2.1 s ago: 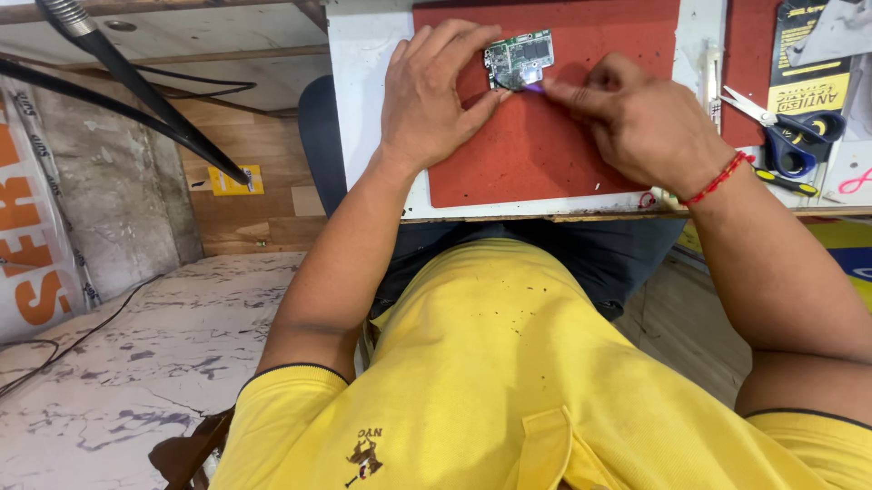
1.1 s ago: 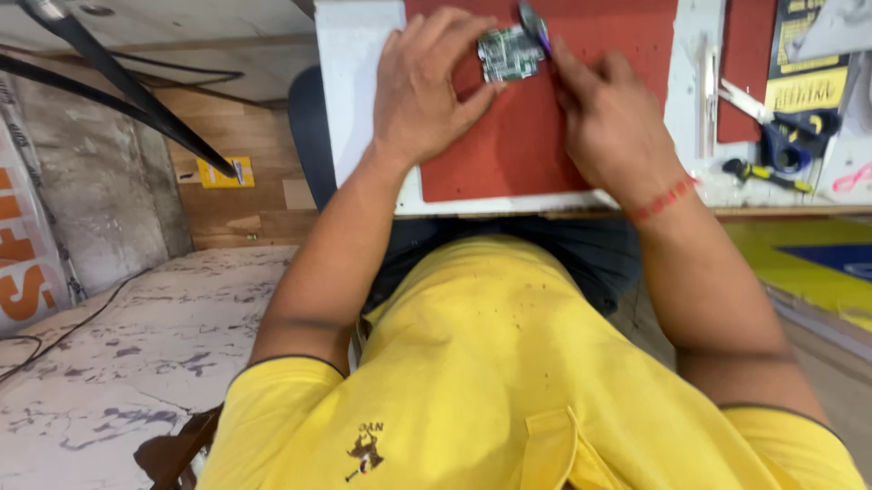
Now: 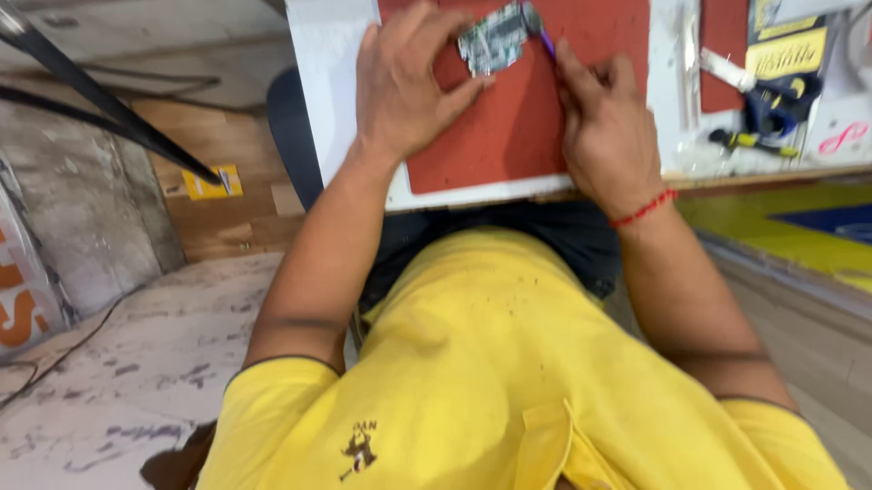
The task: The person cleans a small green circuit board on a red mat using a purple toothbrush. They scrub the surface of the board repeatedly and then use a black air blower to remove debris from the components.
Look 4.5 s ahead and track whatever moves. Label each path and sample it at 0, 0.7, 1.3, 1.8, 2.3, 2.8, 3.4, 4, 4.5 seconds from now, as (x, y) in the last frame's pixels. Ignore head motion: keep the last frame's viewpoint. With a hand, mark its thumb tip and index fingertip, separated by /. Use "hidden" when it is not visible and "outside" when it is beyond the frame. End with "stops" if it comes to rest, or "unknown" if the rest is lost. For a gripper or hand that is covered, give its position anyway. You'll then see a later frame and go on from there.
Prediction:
purple toothbrush: (548, 44) (541, 41) (525, 59) (526, 52) (511, 70) (519, 51) (508, 72) (537, 43) (538, 31)
left hand: (487, 94)/(463, 34) (496, 82)/(474, 21) (491, 90)/(471, 30) (497, 89)/(473, 22) (497, 86)/(477, 22) (500, 86)/(478, 26) stops
right hand: (565, 90)/(558, 42) (558, 98)/(547, 48) (556, 108)/(529, 60) (570, 112)/(533, 58) (549, 123)/(522, 78) (557, 102)/(529, 58) (550, 119)/(515, 75) (559, 90)/(543, 44) (562, 85)/(548, 33)

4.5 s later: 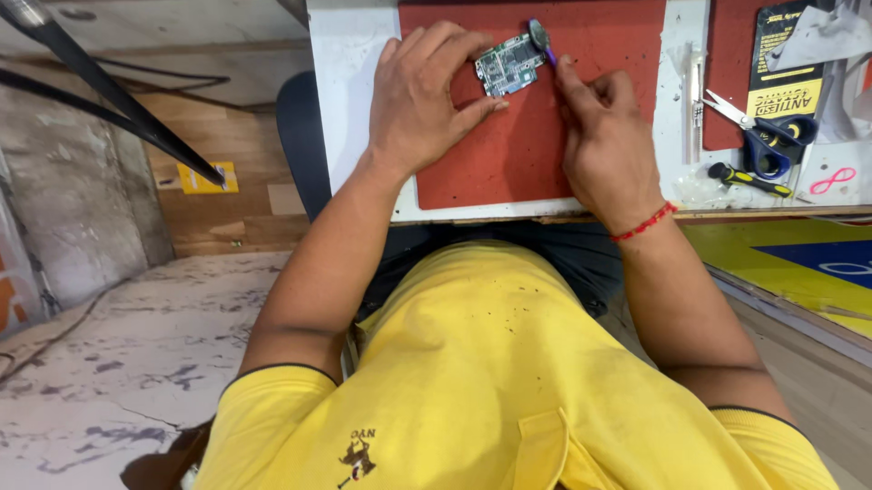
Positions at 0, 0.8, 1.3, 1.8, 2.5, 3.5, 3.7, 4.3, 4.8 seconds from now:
purple toothbrush: (550, 56) (515, 94) (505, 101) (506, 97) (531, 82) (499, 98) (518, 81) (538, 54) (543, 70)
left hand: (502, 113)/(488, 47) (501, 115)/(485, 46) (499, 111)/(481, 41) (500, 109)/(485, 45) (502, 114)/(486, 48) (495, 110)/(474, 47) (494, 111)/(476, 48) (611, 331)/(600, 254) (653, 317)/(662, 206)
right hand: (569, 109)/(559, 59) (561, 152)/(525, 98) (545, 148)/(515, 106) (538, 146)/(516, 104) (569, 133)/(538, 82) (534, 143)/(511, 104) (556, 128)/(525, 82) (554, 95)/(544, 53) (566, 115)/(548, 68)

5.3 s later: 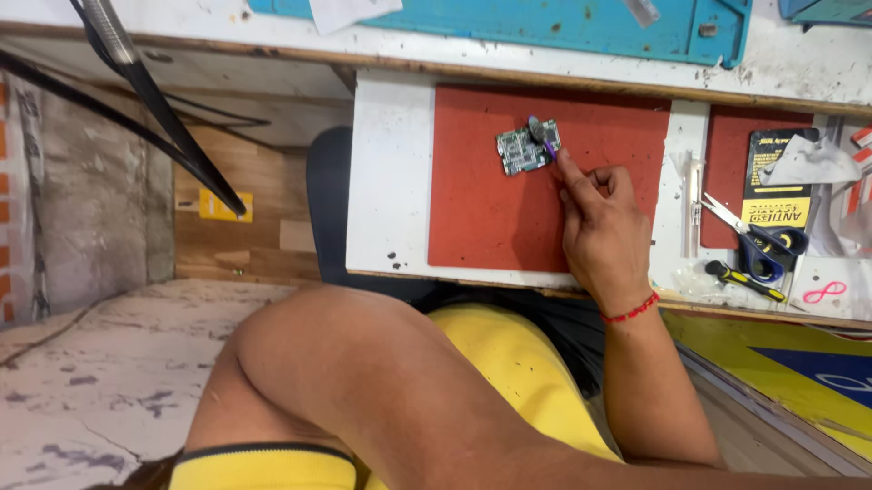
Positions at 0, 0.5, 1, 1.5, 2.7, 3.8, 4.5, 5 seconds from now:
purple toothbrush: (550, 148) (553, 154) (537, 179) (560, 137) (573, 147) (532, 167) (543, 153) (567, 154)
left hand: outside/(689, 455) (543, 195)/(519, 125) (517, 182)/(502, 137) (517, 179)/(501, 136) (520, 186)/(502, 142) (516, 172)/(498, 130) (514, 175)/(494, 133) (510, 177)/(493, 136)
right hand: (565, 188)/(560, 152) (567, 208)/(556, 164) (582, 222)/(556, 173) (572, 195)/(561, 153) (595, 204)/(576, 160) (583, 203)/(557, 159) (582, 196)/(563, 154) (577, 201)/(573, 163)

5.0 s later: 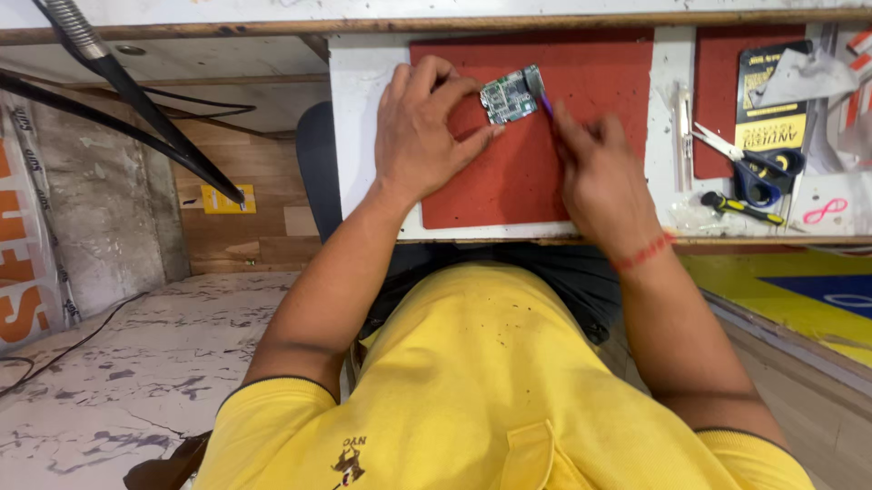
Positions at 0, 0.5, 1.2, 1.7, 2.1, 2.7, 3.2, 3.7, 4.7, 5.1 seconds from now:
purple toothbrush: (546, 103) (538, 98) (537, 89) (543, 94) (531, 114) (510, 133) (512, 113) (534, 121) (533, 99) (519, 120)
right hand: (561, 150)/(553, 112) (573, 149)/(540, 111) (573, 145)/(540, 104) (571, 149)/(541, 109) (564, 157)/(535, 121) (561, 162)/(530, 121) (551, 147)/(526, 112) (559, 161)/(544, 119) (563, 158)/(534, 109) (555, 161)/(531, 117)

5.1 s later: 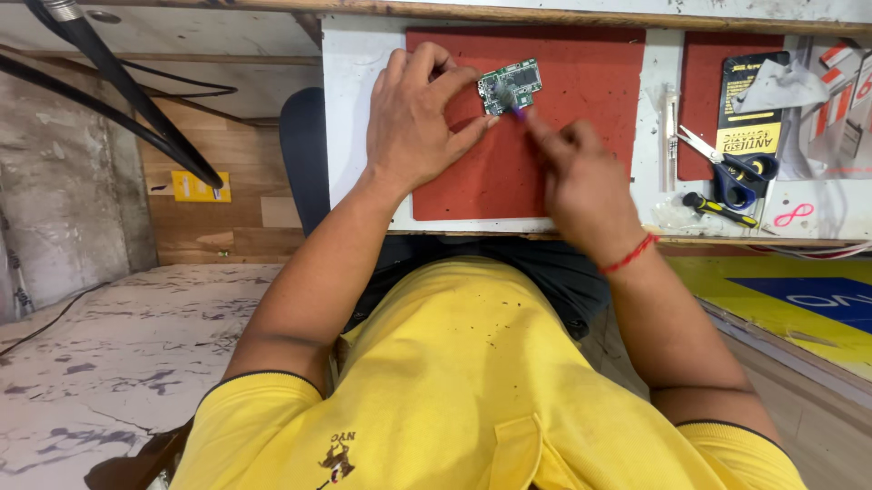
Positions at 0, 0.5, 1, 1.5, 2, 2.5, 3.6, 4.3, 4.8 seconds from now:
purple toothbrush: (519, 114) (528, 114) (541, 95) (539, 94) (528, 118) (511, 117) (542, 94) (509, 127) (534, 108)
right hand: (553, 157)/(531, 111) (555, 155)/(536, 112) (568, 161)/(540, 111) (560, 143)/(544, 97) (558, 159)/(538, 113) (558, 160)/(529, 110) (568, 156)/(538, 106) (543, 168)/(518, 123) (563, 155)/(542, 112)

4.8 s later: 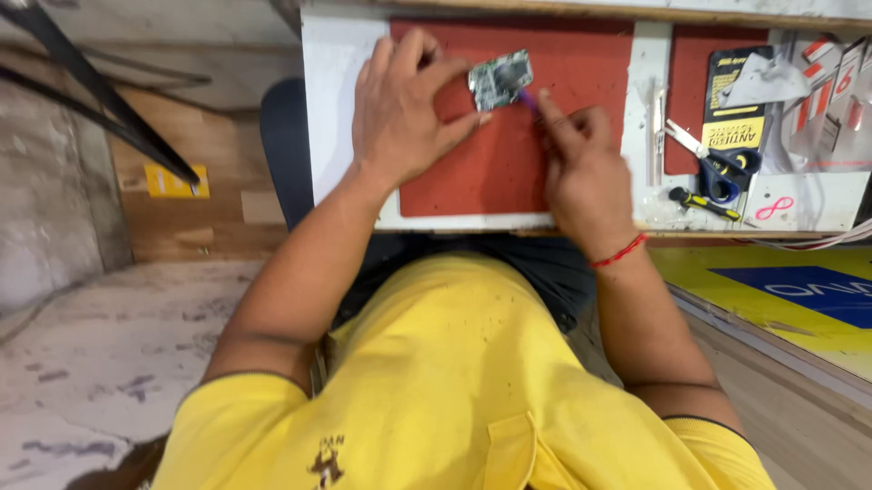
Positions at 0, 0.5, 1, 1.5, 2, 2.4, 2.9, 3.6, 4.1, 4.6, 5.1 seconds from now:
purple toothbrush: (527, 99) (516, 90) (503, 97) (509, 99) (506, 103) (508, 119) (504, 93) (493, 110) (486, 103) (480, 104) (489, 101)
left hand: (485, 126)/(465, 75) (472, 126)/(452, 88) (473, 127)/(455, 85) (472, 125)/(452, 86) (470, 122)/(451, 85) (470, 125)/(450, 83) (473, 111)/(462, 62) (471, 117)/(456, 62) stops
right hand: (556, 148)/(536, 104) (537, 137)/(519, 93) (547, 140)/(518, 91) (542, 148)/(517, 105) (530, 140)/(510, 98) (534, 159)/(517, 114) (553, 128)/(520, 89) (553, 136)/(511, 99) (532, 129)/(503, 95) (525, 138)/(496, 97) (528, 137)/(499, 96)

